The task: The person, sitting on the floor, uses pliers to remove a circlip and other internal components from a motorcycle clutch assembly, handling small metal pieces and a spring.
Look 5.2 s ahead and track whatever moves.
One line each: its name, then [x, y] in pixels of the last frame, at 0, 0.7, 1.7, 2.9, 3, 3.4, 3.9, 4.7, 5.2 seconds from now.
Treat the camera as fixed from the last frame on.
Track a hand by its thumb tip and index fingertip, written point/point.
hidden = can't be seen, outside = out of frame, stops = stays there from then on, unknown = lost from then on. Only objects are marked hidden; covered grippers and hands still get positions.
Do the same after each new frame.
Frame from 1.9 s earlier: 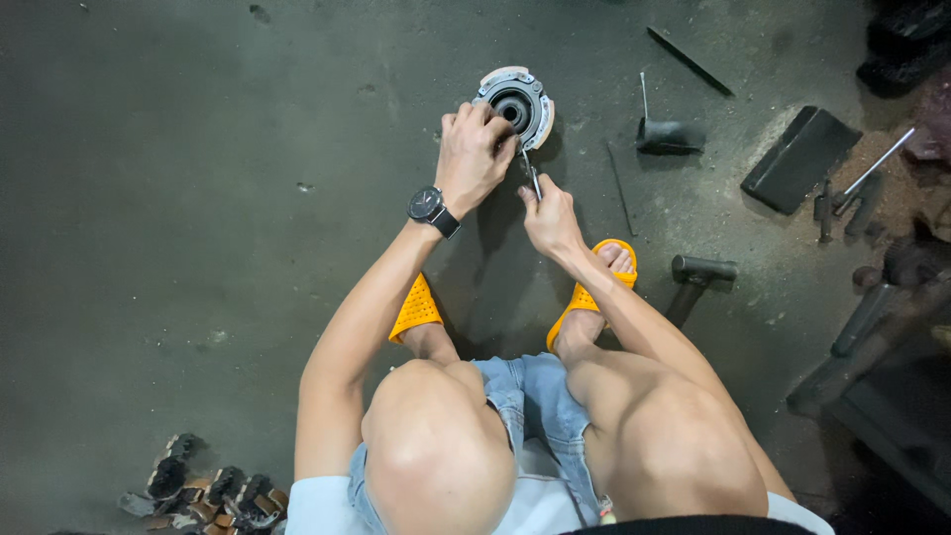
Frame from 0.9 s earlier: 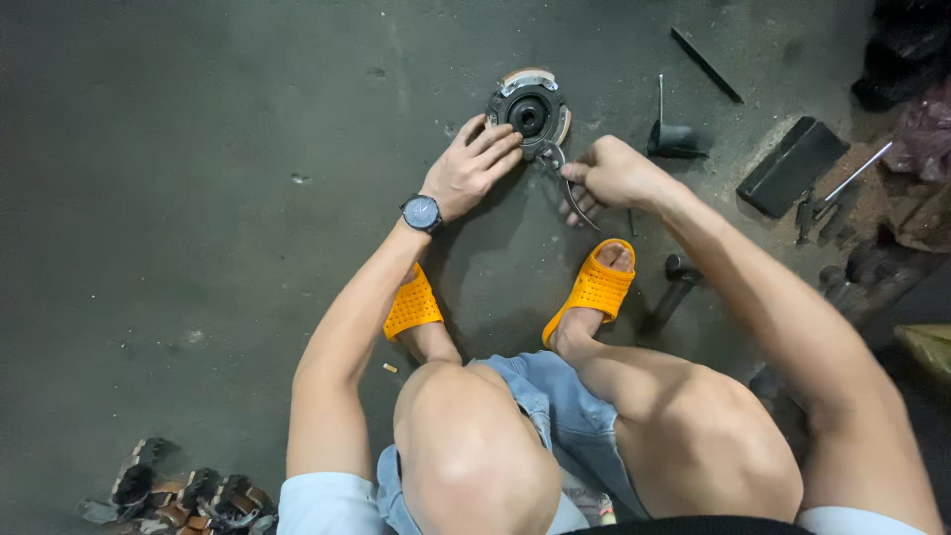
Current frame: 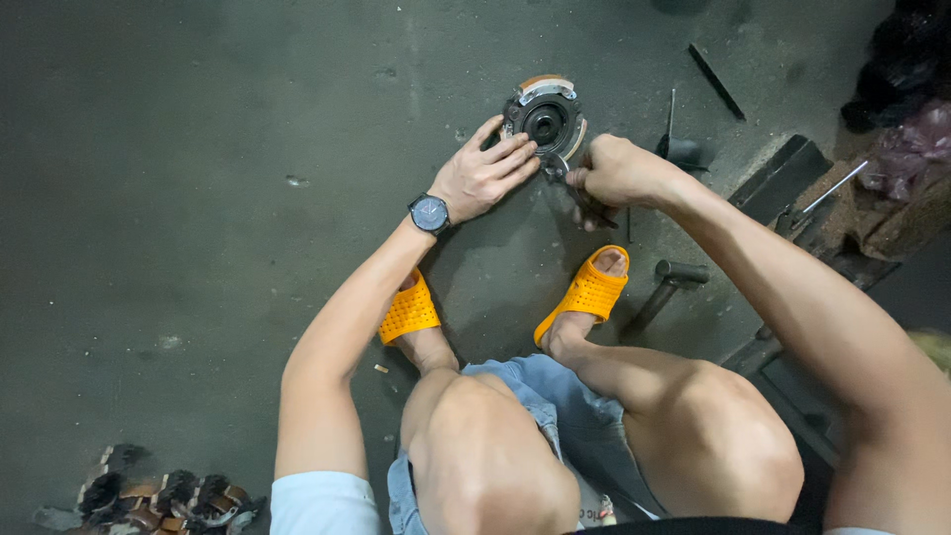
silver-rimmed clutch shoe assembly: [544, 120] [546, 118] [552, 137] [535, 124] [536, 125] [539, 119] [530, 104] [465, 100] [322, 59]
pliers: [572, 184] [569, 184] [578, 177] [575, 170] [551, 146] [597, 146] [583, 152] [564, 185] [564, 185]
left hand: [526, 169]/[538, 162] [528, 168]/[540, 159] [509, 195]/[481, 199] [523, 174]/[520, 95] [523, 173]/[522, 101] [583, 162]/[537, 79] [530, 168]/[520, 73] [479, 150]/[455, 57] [351, 109]/[249, 39]
right hand: [561, 181]/[574, 205] [557, 171]/[577, 187] [593, 209]/[584, 203] [597, 206]/[588, 191] [567, 179]/[580, 189] [615, 188]/[605, 200] [606, 195]/[596, 189] [590, 179]/[600, 162] outside

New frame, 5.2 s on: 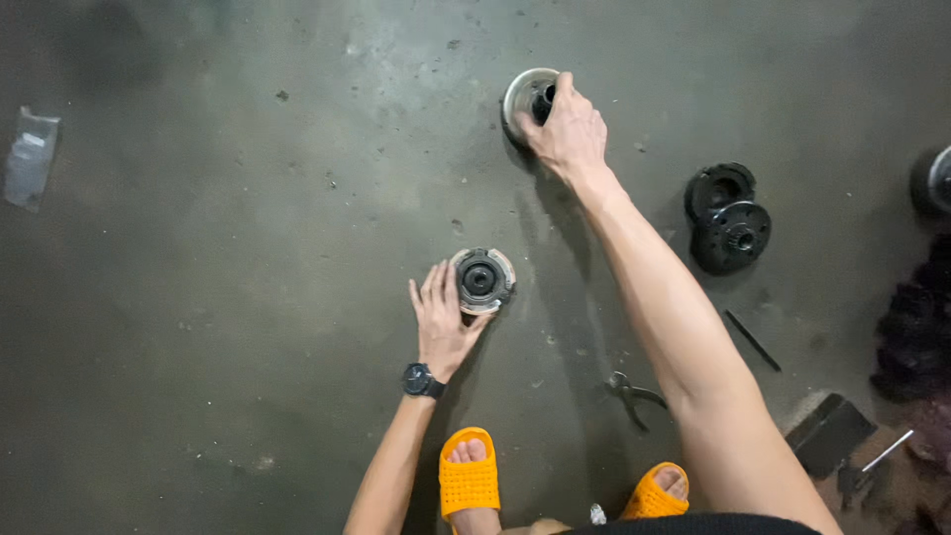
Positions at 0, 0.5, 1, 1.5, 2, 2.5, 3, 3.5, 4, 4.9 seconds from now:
silver-rimmed clutch shoe assembly: [480, 279] [538, 134] [535, 110] [535, 110] [535, 110] hidden hidden hidden hidden hidden
silver clutch bell with shaft: [536, 107] [610, 126] [569, 141] [569, 141] [569, 141] [569, 141] hidden hidden hidden hidden
black clutch drum with holes: [733, 236] [733, 236] [733, 236] [752, 241] [759, 250] [816, 296] [806, 295] [796, 295] stops
black clutch shoe assembly: [719, 190] [719, 190] [719, 190] [719, 190] [734, 199] [683, 237] [624, 331] [613, 335] [619, 383] [612, 370]
pick tool with thick black handle: [727, 389] [727, 389] [727, 389] [727, 389] [727, 389] [727, 389] [694, 430] [683, 418] [639, 392] [643, 362]
left hand: [496, 312]/[452, 265] [550, 172]/[507, 122] [558, 343]/[554, 320] [645, 340]/[651, 317] [734, 210]/[750, 163] [669, 269]/[689, 214] [584, 370]/[570, 331] [596, 367]/[632, 306] [595, 404]/[585, 361] [616, 346]/[612, 345]
right hand: [520, 109]/[555, 91] [609, 122]/[642, 123] [686, 157]/[706, 130] [772, 260]/[803, 251] [783, 257]/[806, 256] [826, 308]/[838, 307] [694, 440]/[707, 418] [689, 441]/[697, 417] [643, 398]/[636, 378] [640, 375]/[635, 357]

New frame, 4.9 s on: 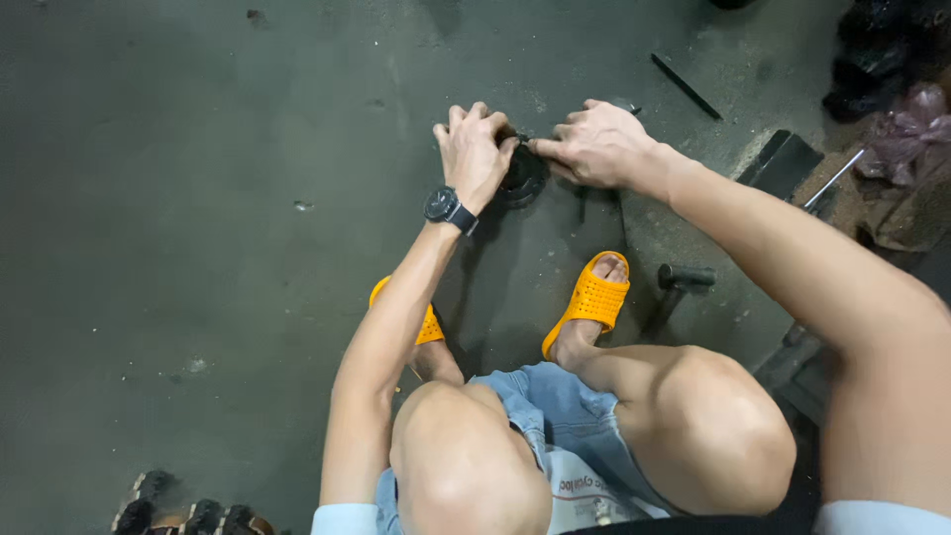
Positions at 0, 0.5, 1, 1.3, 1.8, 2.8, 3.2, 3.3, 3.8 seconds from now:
pick tool with thick black handle: [559, 152] [549, 156] [573, 264] [572, 283] [585, 264] [555, 183] [553, 167] [553, 163] [545, 158]
left hand: [514, 138]/[511, 138] [510, 143]/[505, 142] [517, 154]/[518, 151] [507, 143]/[507, 144] [505, 225]/[562, 156] [499, 199]/[483, 165] [522, 150]/[523, 142] [519, 147]/[524, 145] [515, 140]/[519, 142]
right hand: [546, 166]/[540, 147] [533, 151]/[526, 144] [567, 236]/[558, 229] [571, 258]/[561, 252] [582, 252]/[571, 241] [549, 184]/[544, 171] [546, 179]/[544, 161] [551, 178]/[542, 157] [544, 168]/[533, 148]

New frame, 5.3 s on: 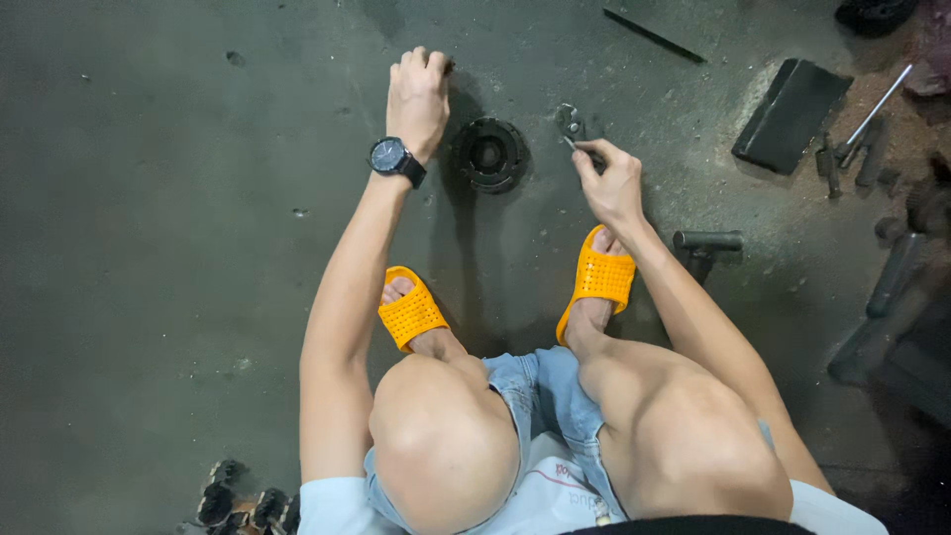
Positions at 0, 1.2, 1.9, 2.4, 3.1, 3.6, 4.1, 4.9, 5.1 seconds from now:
black clutch shoe assembly: [489, 155] [473, 146] [474, 141] [473, 141] [477, 147] [479, 146] [476, 149] [472, 142] [480, 156]
pick tool with thick black handle: [593, 160] [512, 140] [521, 118] [506, 120] [634, 116] [656, 130] stops
metal hammer: [706, 247] [706, 247] [706, 247] [706, 247] [706, 247] [706, 247] [709, 252] [515, 147] [492, 152]
left hand: [445, 81]/[442, 72] [477, 183]/[439, 139] [460, 115]/[464, 112] [462, 119]/[463, 117] [463, 129]/[464, 128] [429, 54]/[436, 46] [485, 186]/[441, 119] [501, 178]/[443, 106] [505, 186]/[454, 113]
right hand: [579, 154]/[574, 146] [488, 139]/[478, 125] [506, 121]/[483, 111] [481, 117]/[476, 113] [606, 115]/[628, 86] [708, 251]/[743, 245] [689, 287]/[720, 279] [523, 210]/[517, 169] [507, 203]/[497, 164]

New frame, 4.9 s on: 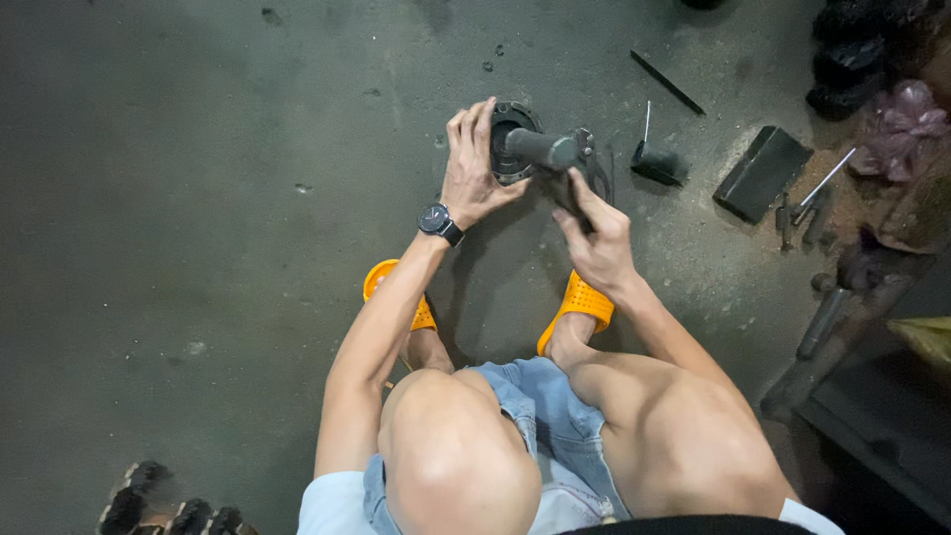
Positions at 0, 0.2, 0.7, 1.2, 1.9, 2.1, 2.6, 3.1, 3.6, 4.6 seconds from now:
metal hammer: [547, 153] [523, 156] [524, 153] [553, 143] [586, 152] [605, 148] [559, 167] [525, 156] [731, 132] [760, 91]
black three-tab ring plate: hidden hidden hidden [495, 125] [533, 99] [489, 62] stops
left hand: [526, 182]/[492, 101] [527, 191]/[500, 110] [515, 185]/[489, 108] [491, 102]/[496, 86] [521, 76]/[522, 78] [478, 41]/[471, 53] [524, 198]/[482, 121] [530, 182]/[492, 95] [484, 189]/[436, 131] [496, 128]/[475, 116]
right hand: [560, 209]/[566, 168] [542, 201]/[541, 162] [542, 202]/[544, 164] [561, 197]/[571, 159] [587, 210]/[607, 172] [601, 209]/[622, 174] [570, 220]/[580, 181] [540, 200]/[543, 162] [705, 181]/[732, 159] [588, 211]/[591, 196]

